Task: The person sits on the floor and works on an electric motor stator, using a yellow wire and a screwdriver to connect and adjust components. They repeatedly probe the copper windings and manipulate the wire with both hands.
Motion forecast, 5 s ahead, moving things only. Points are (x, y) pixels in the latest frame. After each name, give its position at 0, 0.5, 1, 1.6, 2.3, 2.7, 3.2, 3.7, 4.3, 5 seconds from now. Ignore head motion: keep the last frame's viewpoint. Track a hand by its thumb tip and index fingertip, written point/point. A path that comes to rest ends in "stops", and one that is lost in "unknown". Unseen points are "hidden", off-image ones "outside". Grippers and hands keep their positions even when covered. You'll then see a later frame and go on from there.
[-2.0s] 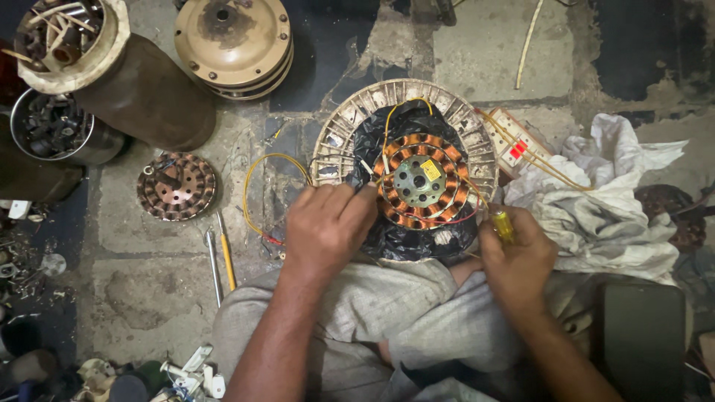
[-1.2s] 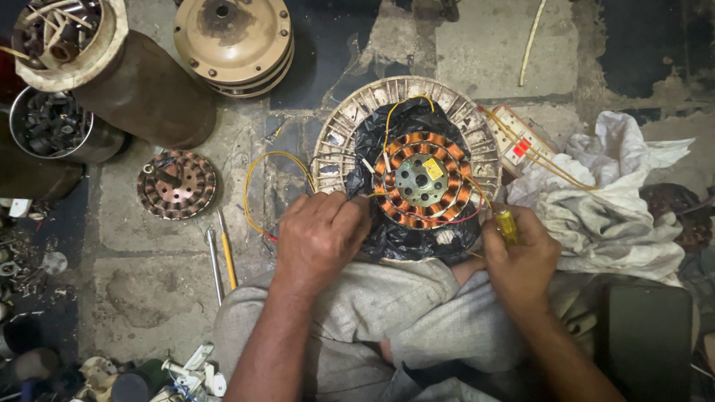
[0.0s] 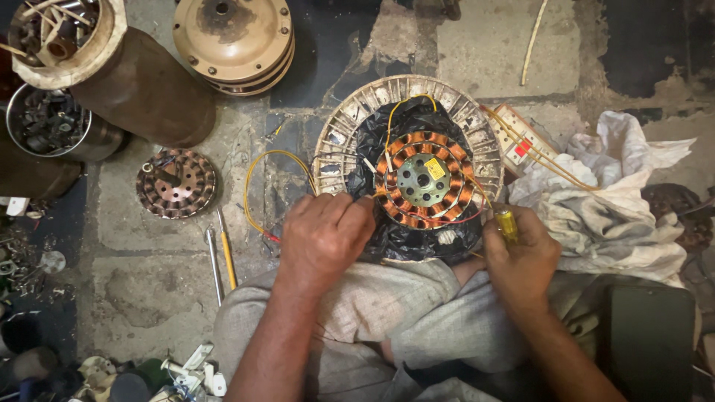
yellow-handled tester screwdriver: (507, 224) (506, 225) (513, 229) (512, 233) (515, 230) (514, 232) (513, 232) (513, 232) (512, 232) (425, 268)
yellow test wire: (481, 192) (482, 193) (485, 193) (482, 196) (484, 192) (484, 194) (484, 194) (485, 196) (483, 194) (383, 226)
left hand: (369, 205)/(364, 207) (370, 206)/(363, 206) (368, 205)/(363, 205) (369, 205)/(362, 205) (369, 204)/(363, 204) (368, 204)/(363, 205) (369, 206)/(363, 204) (368, 205)/(362, 204) (367, 203)/(362, 205) (331, 246)/(360, 242)
right hand: (492, 222)/(495, 213) (491, 222)/(495, 211) (495, 215)/(498, 208) (493, 218)/(495, 210) (494, 214)/(496, 208) (495, 214)/(497, 209) (494, 216)/(498, 207) (493, 216)/(497, 208) (494, 215)/(497, 209) (405, 260)/(413, 249)

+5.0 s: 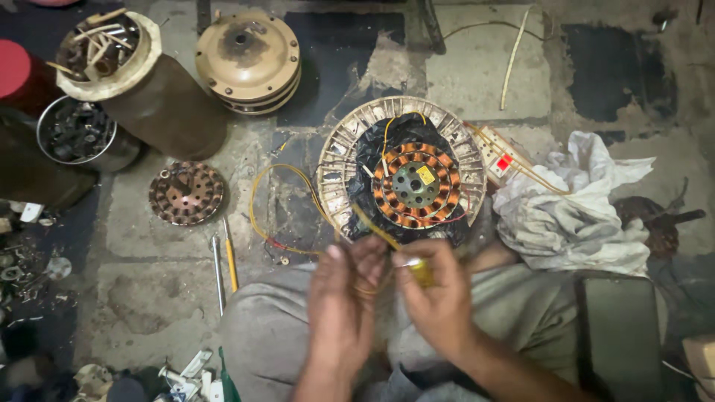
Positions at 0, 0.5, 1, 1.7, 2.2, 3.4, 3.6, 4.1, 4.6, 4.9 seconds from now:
yellow-handled tester screwdriver: (419, 269) (529, 189) (495, 168) (471, 146) (470, 146) (452, 254) (402, 284) (531, 224) (519, 219) (490, 210)
yellow test wire: (380, 231) (365, 281) (358, 279) (361, 281) (363, 282) (365, 283) (347, 217) (487, 185) (472, 182) (451, 185)
left hand: (332, 249)/(359, 246) (297, 203)/(303, 209) (293, 208)/(290, 194) (296, 206)/(299, 191) (294, 206)/(301, 194) (320, 226)/(318, 219) (352, 237)/(350, 230) (359, 209)/(355, 201) stops
right hand: (400, 262)/(408, 252) (507, 181)/(473, 201) (442, 165)/(451, 164) (421, 163)/(430, 156) (421, 166)/(429, 159) (404, 243)/(395, 234) (382, 283)/(381, 268) (502, 212)/(499, 195) (490, 209)/(486, 193) (470, 202)/(464, 188)

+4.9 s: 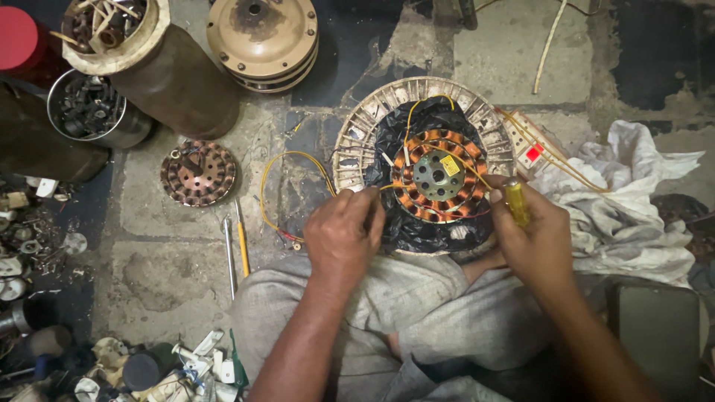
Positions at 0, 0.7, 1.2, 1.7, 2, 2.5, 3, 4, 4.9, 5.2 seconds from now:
right hand: (496, 194)/(490, 178) (500, 194)/(498, 182) (501, 197)/(495, 181) (503, 197)/(498, 183) (503, 197)/(498, 183) (502, 195)/(499, 181) (505, 193)/(502, 181) (505, 196)/(500, 182) (494, 209)/(488, 193) (492, 210)/(485, 196)

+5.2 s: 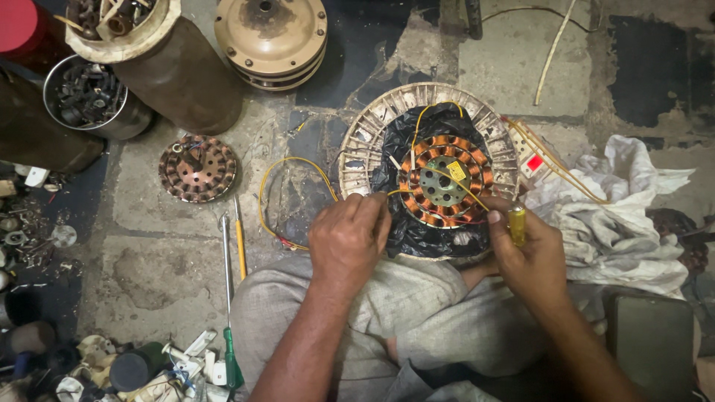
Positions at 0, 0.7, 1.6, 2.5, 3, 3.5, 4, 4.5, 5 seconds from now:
yellow-handled tester screwdriver: (516, 224) (416, 277) (529, 146) (482, 173) (469, 177) (483, 176) (478, 168) stops
yellow test wire: (470, 193) (388, 222) (357, 231) (356, 237) (369, 235) (356, 159) stops
left hand: (387, 207)/(379, 201) (382, 237)/(379, 238) (340, 192)/(338, 193) (335, 193)/(332, 195) (346, 188)/(346, 189) (362, 180)/(369, 181) stops
right hand: (492, 217)/(485, 203) (405, 266)/(407, 245) (494, 151)/(488, 159) (440, 178)/(448, 173) (429, 175)/(436, 171) (435, 173)/(451, 176) (432, 171)/(446, 175) (434, 166)/(449, 168) (433, 169)/(445, 167)

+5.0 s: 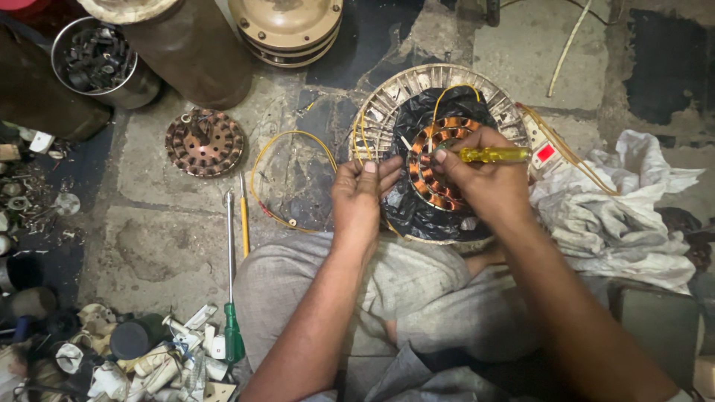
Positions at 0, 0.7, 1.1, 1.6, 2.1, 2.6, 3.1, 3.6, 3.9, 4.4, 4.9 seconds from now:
yellow-handled tester screwdriver: (487, 155) (488, 160) (488, 161) (530, 206) (514, 263) (506, 261) (496, 254) (497, 256) stops
yellow test wire: (364, 141) (364, 141) (365, 141) (357, 164) (479, 202) (466, 213) (458, 213) (459, 214) (462, 216) (461, 221) (461, 222)
left hand: (368, 162)/(375, 164) (368, 162)/(375, 163) (368, 162)/(373, 163) (362, 187)/(368, 189) (375, 183)/(379, 188) (390, 161)/(385, 162) (394, 164)/(384, 168) (398, 166)/(386, 170) stops
right hand: (443, 154)/(455, 153) (442, 159)/(453, 156) (443, 159)/(453, 155) (466, 204)/(461, 188) (473, 243)/(462, 224) (481, 249)/(476, 230) (472, 247)/(465, 229) (471, 248)/(466, 230) (474, 249)/(468, 230) (473, 253)/(468, 236) (473, 255)/(468, 238)

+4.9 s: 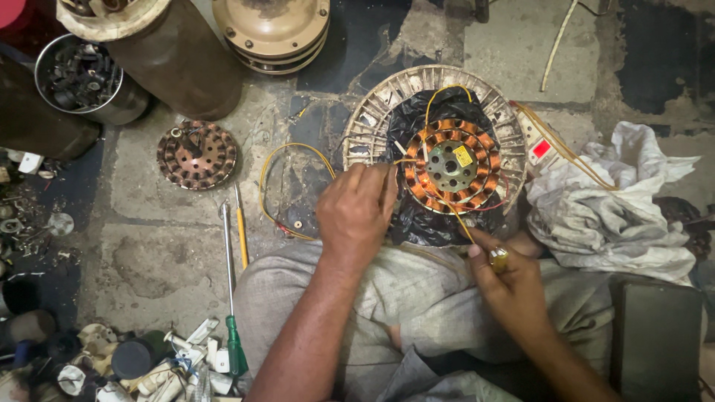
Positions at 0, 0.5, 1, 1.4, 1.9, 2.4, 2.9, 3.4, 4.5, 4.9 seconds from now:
yellow-handled tester screwdriver: (498, 259) (501, 257) (501, 255) (519, 243) (515, 233) (526, 239) (512, 245) (508, 245) (474, 262) (474, 262)
yellow test wire: (460, 221) (464, 218) (464, 217) (476, 206) (472, 202) (475, 206) (465, 215) (465, 212) (451, 215) (453, 215)
right hand: (473, 254)/(468, 236) (476, 249)/(473, 231) (477, 248)/(473, 231) (485, 237)/(479, 216) (481, 229)/(471, 212) (486, 236)/(474, 220) (478, 247)/(467, 230) (480, 246)/(471, 229) (470, 263)/(471, 230) (470, 263)/(470, 228)

